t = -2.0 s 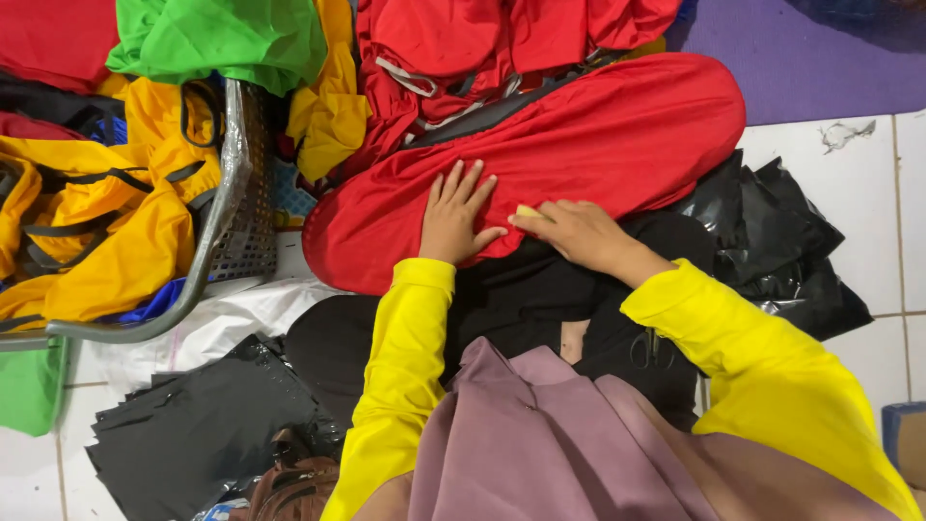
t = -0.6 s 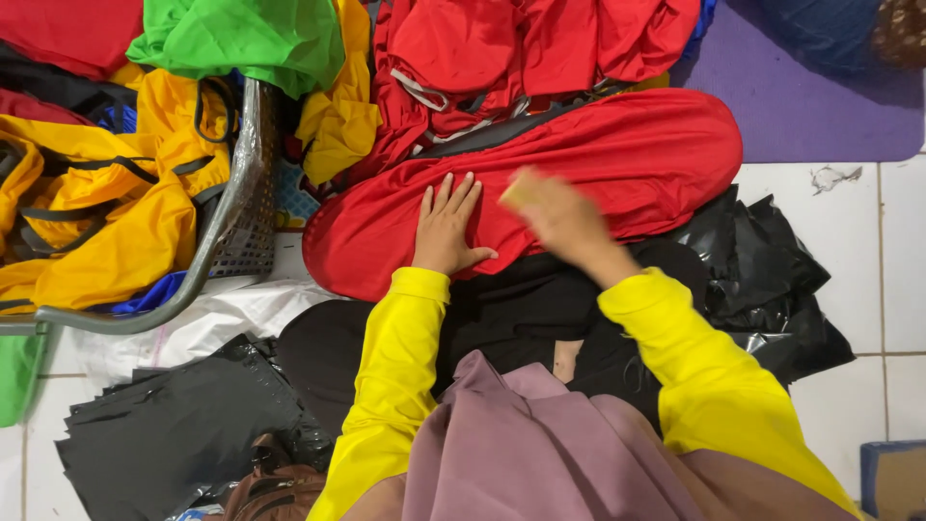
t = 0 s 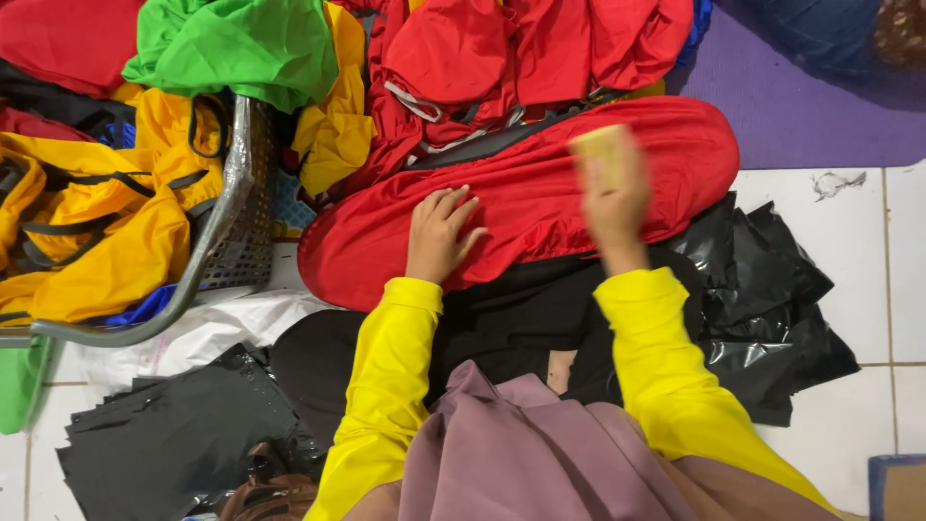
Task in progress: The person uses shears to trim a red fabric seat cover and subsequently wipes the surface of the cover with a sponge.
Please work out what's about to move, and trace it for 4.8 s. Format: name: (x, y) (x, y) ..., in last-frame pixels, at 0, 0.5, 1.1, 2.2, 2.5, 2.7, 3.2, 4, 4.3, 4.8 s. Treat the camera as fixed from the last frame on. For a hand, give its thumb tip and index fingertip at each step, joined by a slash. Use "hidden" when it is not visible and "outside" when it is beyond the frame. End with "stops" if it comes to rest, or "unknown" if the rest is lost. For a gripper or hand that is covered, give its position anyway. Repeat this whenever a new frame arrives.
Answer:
red fabric seat cover: (524, 200) (525, 192) (526, 179) (530, 186) (530, 194) (530, 183) (532, 191) (530, 192) (542, 174) (521, 186)
yellow sponge: (600, 153) (656, 138) (610, 128) (510, 172) (596, 144) (705, 115) (610, 140) (695, 123) (493, 187) (672, 132)
left hand: (487, 232)/(478, 202) (473, 230)/(466, 230) (474, 232)/(460, 232) (468, 214)/(437, 172) (467, 214)/(438, 172) (465, 209)/(442, 171) (475, 221)/(451, 177) (455, 209)/(452, 185) (455, 216)/(457, 193) (402, 222)/(390, 201)
right hand: (594, 164)/(617, 140) (635, 154)/(654, 132) (611, 142)/(617, 126) (531, 183)/(536, 159) (595, 162)/(593, 152) (678, 132)/(701, 103) (612, 155)/(609, 147) (660, 139)/(663, 121) (512, 191)/(513, 181) (648, 150)/(656, 131)

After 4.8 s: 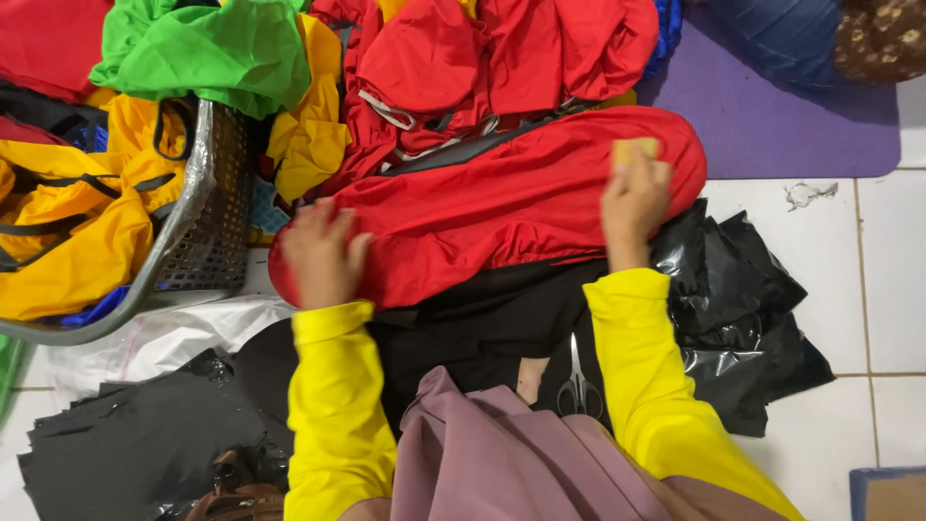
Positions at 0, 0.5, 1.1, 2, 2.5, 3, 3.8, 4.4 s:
red fabric seat cover: (489, 203) (487, 212) (469, 221) (490, 205) (499, 218) (505, 224) (522, 201) (534, 185)
yellow sponge: (634, 153) (583, 162) (482, 198) (613, 144) (615, 144) (618, 147) (619, 144) (687, 159)
left hand: (369, 237)/(357, 216) (253, 238)/(267, 247) (263, 239)/(277, 250) (245, 244)/(257, 263) (283, 253)/(281, 272) (335, 306)/(317, 302) (385, 214)/(368, 222) (420, 226)/(411, 205)
right hand: (611, 170)/(618, 151) (572, 184)/(575, 178) (481, 219)/(474, 205) (592, 156)/(596, 140) (595, 154)/(599, 141) (595, 158)/(601, 143) (599, 158)/(605, 140) (658, 200)/(661, 173)

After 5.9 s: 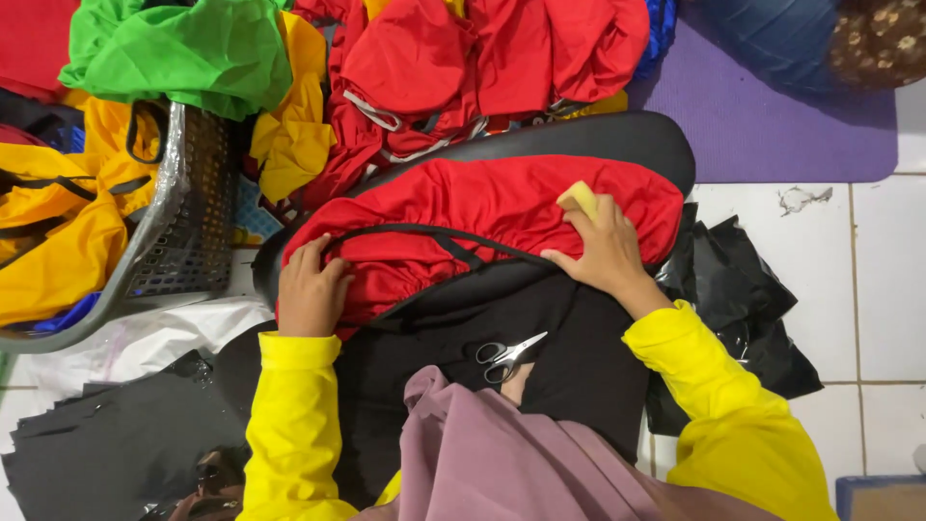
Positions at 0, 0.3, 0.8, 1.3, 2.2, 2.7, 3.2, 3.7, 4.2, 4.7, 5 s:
red fabric seat cover: (477, 220) (471, 222) (465, 225) (472, 164) (450, 201) (448, 212) (446, 214) (449, 220) (463, 201) (476, 210) (463, 212)
yellow sponge: (579, 198) (573, 226) (756, 148) (874, 23) (729, 168) (550, 210) (510, 223) (557, 185) (590, 150) (574, 170) (490, 207)
left hand: (352, 274)/(343, 262) (327, 265)/(328, 258) (247, 279)/(252, 236) (197, 192)/(198, 170) (434, 292)/(429, 274) (522, 260)/(532, 245) (528, 266)/(529, 252) (528, 266)/(526, 250) (534, 259)/(530, 249) (501, 277)/(514, 261) (503, 267)/(508, 257)
right hand: (547, 252)/(568, 215) (567, 272)/(570, 241) (745, 182)/(745, 162) (805, 98)/(817, 77) (659, 204)/(681, 183) (559, 217)/(551, 190) (516, 218)/(520, 182) (561, 190)/(574, 162) (564, 161)/(589, 132) (550, 181)/(569, 147) (488, 216)/(493, 195)

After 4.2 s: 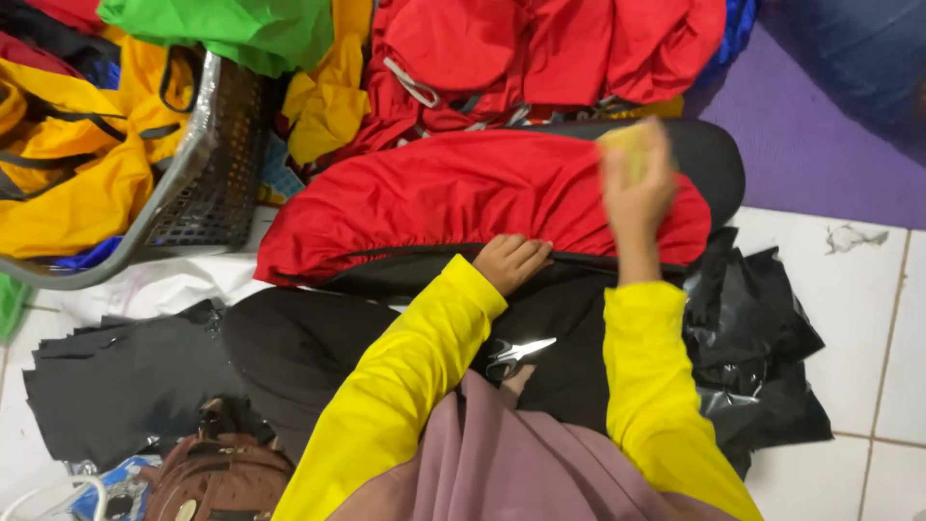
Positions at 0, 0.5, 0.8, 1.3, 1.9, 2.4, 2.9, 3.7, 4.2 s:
red fabric seat cover: (485, 188) (497, 200) (484, 199) (479, 189) (482, 205) (485, 209) (484, 211) (467, 208) (454, 206)
yellow sponge: (624, 149) (605, 168) (511, 197) (490, 213) (515, 173) (576, 151) (599, 138) (522, 154) (460, 154)
left hand: (551, 256)/(548, 246) (515, 271)/(531, 256) (518, 260)/(525, 250) (515, 267)/(521, 256) (497, 244)/(481, 207) (503, 256)/(463, 206) (503, 256)/(458, 205) (437, 244)/(387, 190) (404, 256)/(338, 194)
right hand: (595, 158)/(625, 130) (577, 177)/(603, 143) (509, 207)/(516, 185) (486, 208)/(500, 175) (510, 184)/(530, 153) (558, 160)/(583, 135) (569, 145)/(596, 128) (510, 162)/(529, 133) (449, 165)/(450, 149)

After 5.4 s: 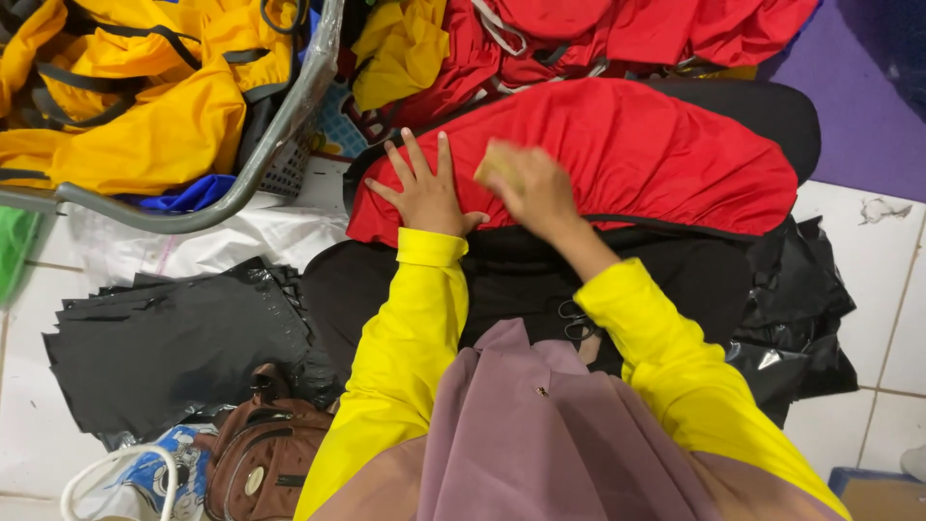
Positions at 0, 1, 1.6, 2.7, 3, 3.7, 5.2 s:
red fabric seat cover: (586, 152) (576, 140) (572, 136) (571, 134) (572, 147) (577, 148) (569, 154)
yellow sponge: (496, 166) (595, 158) (583, 179) (589, 184) (631, 103) (670, 97) (606, 112)
left hand: (478, 220)/(440, 135) (573, 209)/(594, 191) (580, 212)/(581, 211) (589, 216)/(587, 217) (588, 216)/(585, 219) (589, 218)/(588, 217) (579, 223)/(575, 223)
right hand: (501, 161)/(511, 130) (596, 157)/(615, 124) (583, 174)/(593, 132) (593, 176)/(602, 150) (612, 129)/(632, 108) (639, 119)/(668, 107) (596, 137)/(610, 121)

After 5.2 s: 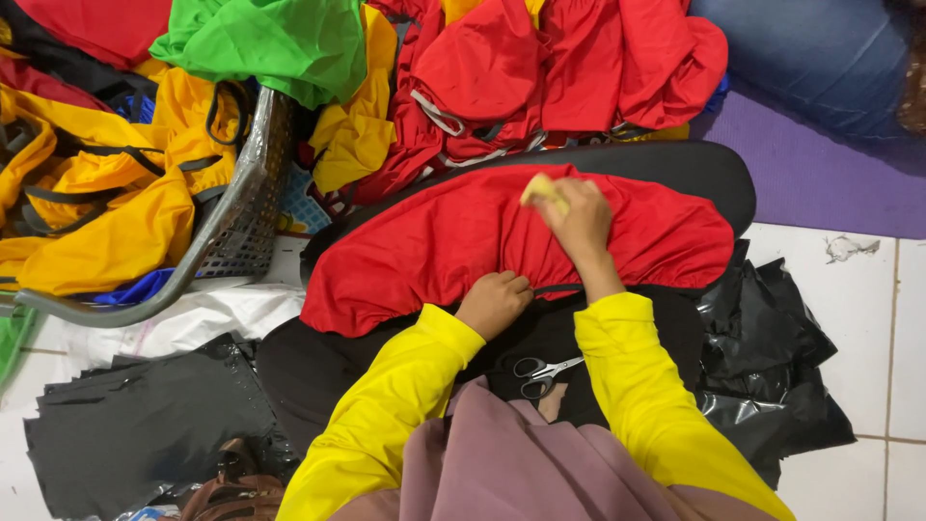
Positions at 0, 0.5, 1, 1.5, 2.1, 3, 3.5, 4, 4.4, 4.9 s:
red fabric seat cover: (514, 232) (523, 218) (519, 222) (537, 241) (580, 216) (567, 227) (566, 223) (567, 226) (577, 227) (559, 229)
yellow sponge: (543, 192) (496, 249) (491, 260) (457, 324) (538, 221) (440, 186) (426, 196) (449, 233) (501, 156) (714, 258)
left hand: (531, 294)/(527, 295) (411, 260)/(375, 241) (345, 312)/(309, 315) (382, 275)/(336, 266) (538, 294)/(525, 266) (505, 289)/(491, 259) (499, 279)/(486, 253) (508, 286)/(490, 253) (515, 288)/(492, 253) (528, 298)/(534, 271)
right hand: (537, 215)/(547, 200) (490, 260)/(503, 242) (479, 277)/(496, 261) (463, 333)/(464, 309) (545, 219)/(543, 217) (441, 202)/(453, 197) (430, 205)/(443, 198) (451, 241)/(460, 231) (505, 173)/(518, 172) (679, 255)/(724, 260)

